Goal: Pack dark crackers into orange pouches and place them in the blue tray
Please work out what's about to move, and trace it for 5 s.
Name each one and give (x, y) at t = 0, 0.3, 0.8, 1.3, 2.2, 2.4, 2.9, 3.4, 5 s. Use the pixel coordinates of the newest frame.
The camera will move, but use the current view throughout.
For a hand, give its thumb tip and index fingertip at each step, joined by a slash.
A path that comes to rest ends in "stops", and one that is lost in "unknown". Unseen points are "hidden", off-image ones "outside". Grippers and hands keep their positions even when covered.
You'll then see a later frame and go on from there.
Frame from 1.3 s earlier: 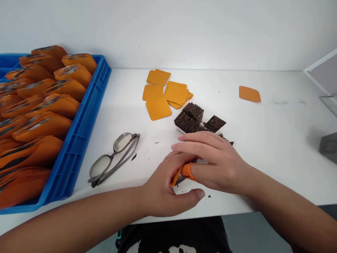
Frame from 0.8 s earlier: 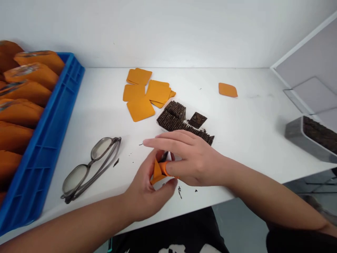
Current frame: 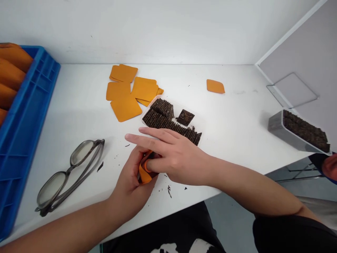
orange foil-lined pouch: (145, 171) (139, 172) (131, 170) (135, 170) (141, 169) (146, 171) (151, 169) (157, 170) (147, 168)
dark square cracker: (185, 117) (185, 117) (185, 117) (187, 113) (192, 104) (190, 102) (170, 163) (168, 170) hidden
left hand: (159, 169)/(158, 151) (159, 169)/(155, 154) (154, 167)/(137, 167) (149, 168)/(136, 169) (148, 172)/(141, 169) (150, 174)/(147, 169) (161, 176)/(154, 162) (166, 181)/(160, 159) (165, 176)/(159, 149)
right hand: (156, 157)/(153, 168) (153, 160)/(142, 168) (150, 161)/(145, 169) (170, 138)/(171, 152) (188, 109)/(191, 106) (185, 106)/(189, 104) (176, 156)/(168, 167) (177, 151)/(186, 165) (160, 165)/(157, 171)

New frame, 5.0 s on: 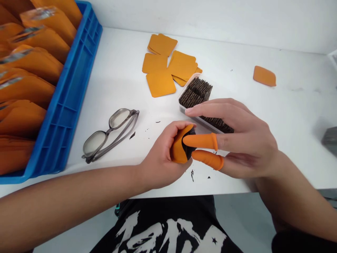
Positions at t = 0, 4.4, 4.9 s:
left hand: (195, 158)/(195, 129) (189, 165)/(205, 156) (188, 164)/(204, 156)
right hand: (199, 145)/(196, 149) (193, 55)/(202, 47) (178, 66)/(183, 59)

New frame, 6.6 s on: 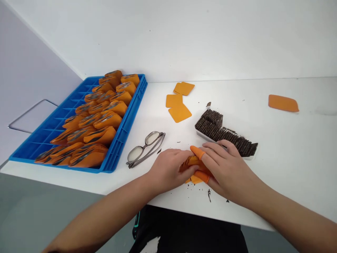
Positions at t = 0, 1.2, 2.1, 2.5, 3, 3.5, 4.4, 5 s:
stack of flat orange pouches: (192, 169) (188, 168) (196, 164) (188, 139) (190, 145) stops
orange foil-lined pouch: hidden hidden hidden (214, 153) (198, 163) (203, 165) (218, 161) (197, 156)
left hand: (197, 166)/(195, 161) (195, 169)/(184, 167) (189, 162)/(195, 159) (177, 148)/(188, 147) (195, 170)/(200, 158) (208, 177)/(201, 142) (196, 171)/(199, 165) (187, 154)/(190, 153)
right hand: (198, 166)/(195, 154) (200, 170)/(198, 172) (210, 161)/(199, 161) (231, 155)/(227, 144) (214, 167)/(207, 165) (211, 162)/(213, 169) (204, 176)/(207, 187) (214, 160)/(209, 150)

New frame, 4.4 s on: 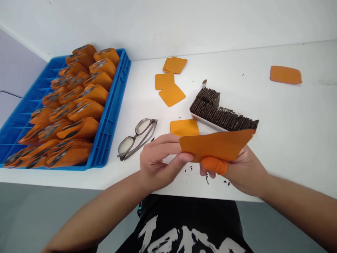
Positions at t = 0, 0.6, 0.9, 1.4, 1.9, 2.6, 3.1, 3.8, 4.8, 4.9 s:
orange foil-lined pouch: (217, 146) (193, 141) (196, 144) (205, 162) (194, 160) (195, 163) (188, 164) (194, 176) (182, 165) (181, 162)
left hand: (192, 160)/(196, 153) (181, 141)/(184, 140) (181, 142)/(185, 141) (212, 175)/(223, 154) (198, 167)/(206, 148) (195, 187)/(217, 151) (195, 189)/(215, 159) (197, 205)/(219, 152) (196, 177)/(197, 157) (196, 173)/(194, 154)
right hand: (201, 164)/(205, 173) (212, 145)/(206, 134) (208, 145)/(206, 150) (194, 169)/(228, 172) (232, 194)/(222, 154) (224, 202)/(211, 176) (202, 175)/(195, 176) (203, 168)/(200, 176) (204, 165)/(187, 162) (206, 165)/(194, 168)

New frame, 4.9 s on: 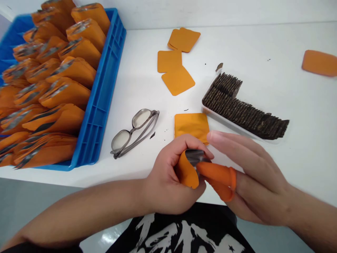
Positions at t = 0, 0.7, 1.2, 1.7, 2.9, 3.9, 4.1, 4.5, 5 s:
orange foil-lined pouch: (189, 168) (196, 169) (201, 173) (206, 165) (200, 166) (197, 172) (195, 166) (202, 169) (195, 160)
left hand: (208, 183)/(211, 163) (206, 186)/(207, 169) (200, 192)/(231, 166) (197, 179)/(233, 148) (197, 167)/(216, 153) (199, 180)/(211, 170) (197, 173)/(210, 162) (194, 175)/(216, 151) (202, 168)/(204, 153)
right hand: (221, 173)/(206, 178) (217, 171)/(216, 180) (226, 178)/(220, 186) (225, 172)/(225, 170) (278, 195)/(224, 162) (204, 182)/(208, 184) (207, 168)/(210, 176) (210, 164)/(214, 176) (194, 178)/(214, 169)

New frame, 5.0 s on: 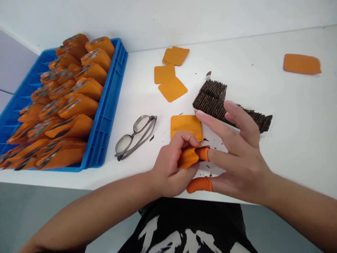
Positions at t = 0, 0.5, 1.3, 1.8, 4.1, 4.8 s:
orange foil-lined pouch: (189, 157) (186, 153) (187, 165) (191, 168) (185, 153) (184, 155)
left hand: (196, 165)/(195, 149) (192, 162)/(189, 147) (205, 172)/(194, 163) (195, 173)/(190, 164) (190, 158)/(187, 146) (192, 163)/(185, 146)
right hand: (189, 174)/(206, 163) (191, 170)/(211, 166) (197, 171)/(190, 169) (255, 119)/(249, 109) unknown

